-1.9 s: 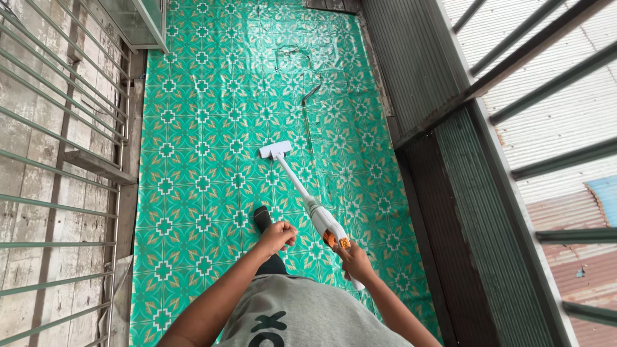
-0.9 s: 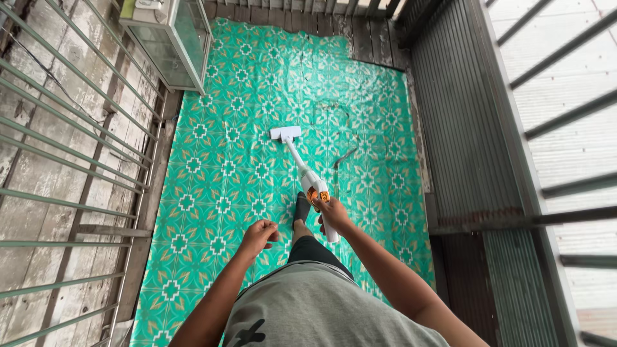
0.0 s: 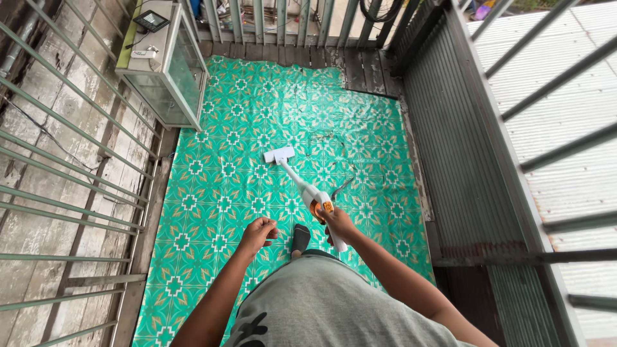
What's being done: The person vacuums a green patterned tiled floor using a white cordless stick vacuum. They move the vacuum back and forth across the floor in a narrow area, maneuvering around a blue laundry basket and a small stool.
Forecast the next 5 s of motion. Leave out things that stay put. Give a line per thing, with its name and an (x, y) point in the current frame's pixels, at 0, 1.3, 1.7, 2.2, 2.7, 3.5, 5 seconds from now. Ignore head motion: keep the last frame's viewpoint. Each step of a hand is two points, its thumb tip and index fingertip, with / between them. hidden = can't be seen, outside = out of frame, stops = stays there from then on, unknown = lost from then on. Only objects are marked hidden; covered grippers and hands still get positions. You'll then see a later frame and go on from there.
white cordless stick vacuum: (303, 187) outside outside outside (317, 316) (302, 155) outside
left hand: (273, 222)/(274, 226) outside outside outside outside (287, 206)/(291, 210) outside
right hand: (319, 209)/(325, 217) outside outside outside outside (310, 167)/(315, 177) outside

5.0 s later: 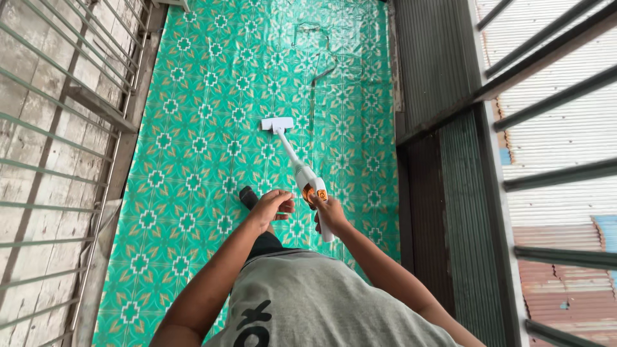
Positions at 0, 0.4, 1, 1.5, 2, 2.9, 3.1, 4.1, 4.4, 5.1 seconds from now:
white cordless stick vacuum: (299, 167) (320, 261) outside outside (414, 313) (369, 150) (352, 113) (237, 105) (199, 126) (105, 260)
left hand: (287, 194)/(290, 198) (299, 290)/(302, 293) outside outside (407, 329)/(409, 329) (391, 159)/(385, 146) (375, 112)/(366, 101) (257, 82)/(236, 89) (229, 112)/(216, 125) (187, 230)/(187, 236)
right hand: (313, 194)/(314, 206) (341, 293)/(344, 297) outside outside outside/(457, 336) (426, 144)/(421, 138) (407, 89)/(399, 83) (262, 56)/(249, 55) (211, 77)/(197, 77) (83, 209)/(74, 209)

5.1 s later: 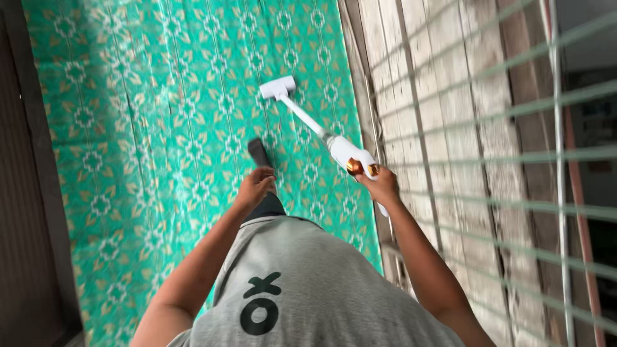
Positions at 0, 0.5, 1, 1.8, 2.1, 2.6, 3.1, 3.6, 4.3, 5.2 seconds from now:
white cordless stick vacuum: (328, 138) (290, 38) outside outside outside outside outside outside outside outside
left hand: (271, 178)/(272, 172) (250, 55)/(252, 55) outside outside outside outside outside outside outside outside
right hand: (359, 178)/(366, 176) (321, 76)/(327, 77) outside outside outside outside outside outside outside outside

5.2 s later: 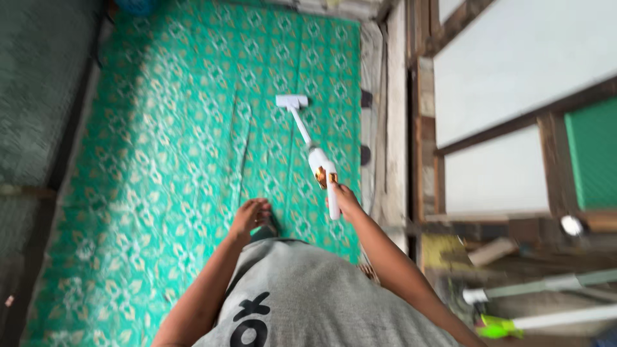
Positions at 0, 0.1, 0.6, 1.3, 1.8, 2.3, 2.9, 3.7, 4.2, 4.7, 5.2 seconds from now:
white cordless stick vacuum: (312, 147) (307, 129) (299, 51) outside (285, 62) (269, 109) (238, 218) (269, 125) (273, 45) outside outside
left hand: (260, 201)/(265, 200) (261, 177)/(265, 178) (258, 91)/(262, 97) (248, 28)/(251, 36) (241, 79)/(246, 86) (228, 126)/(235, 131) (230, 262)/(246, 244) (243, 144)/(252, 138) (225, 69)/(228, 68) (233, 5)/(236, 7) (231, 4)/(234, 8)
right hand: (332, 181)/(327, 186) (326, 160)/(321, 166) (317, 78)/(312, 88) (303, 19)/(308, 31) (287, 103)/(292, 111) (274, 149)/(281, 158) (221, 284)/(234, 288) (267, 175)/(276, 183) (282, 83)/(288, 94) (290, 2)/(293, 15) (291, 9)/(296, 23)

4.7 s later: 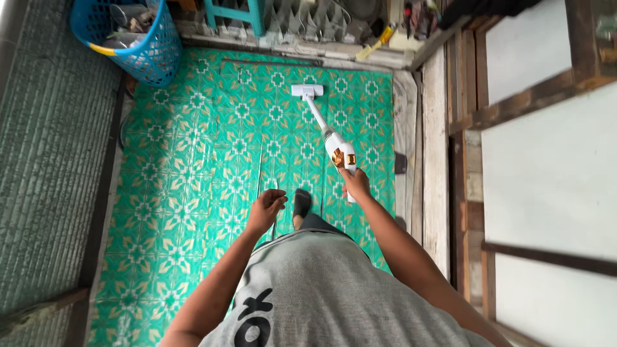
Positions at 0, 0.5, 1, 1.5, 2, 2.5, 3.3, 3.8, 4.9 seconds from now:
white cordless stick vacuum: (328, 133) (331, 146) (322, 241) (320, 341) outside outside (309, 234) (317, 161) (302, 217)
left hand: (281, 199)/(283, 194) (280, 200)/(282, 196) (283, 294)/(285, 287) outside outside outside (270, 284)/(273, 277) (259, 207)/(262, 204) (257, 254)/(260, 250)
right hand: (341, 171)/(344, 178) (343, 181)/(348, 188) (335, 294)/(340, 295) outside outside outside (319, 282)/(322, 288) (329, 202)/(333, 208) (310, 264)/(315, 270)

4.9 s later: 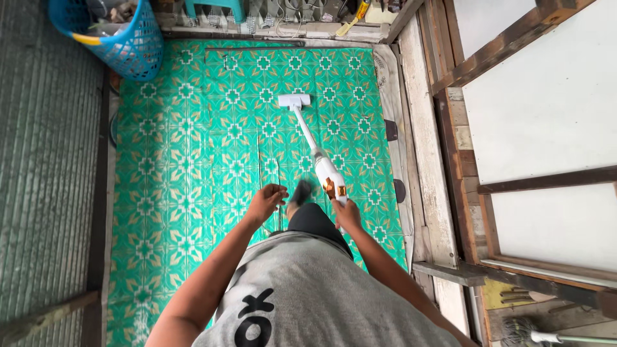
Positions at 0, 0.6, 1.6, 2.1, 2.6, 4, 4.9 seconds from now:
white cordless stick vacuum: (319, 156) (326, 236) (326, 318) (318, 208) (311, 144) (302, 161) (322, 266)
left hand: (283, 191)/(285, 190) (280, 283)/(283, 280) outside (269, 261)/(273, 258) (262, 193)/(266, 192) (250, 200)/(253, 203) (280, 325)/(284, 321)
right hand: (333, 199)/(339, 206) (343, 285)/(348, 290) outside (333, 254)/(337, 258) (326, 183)/(330, 188) (314, 204)/(319, 211) (336, 329)/(341, 331)

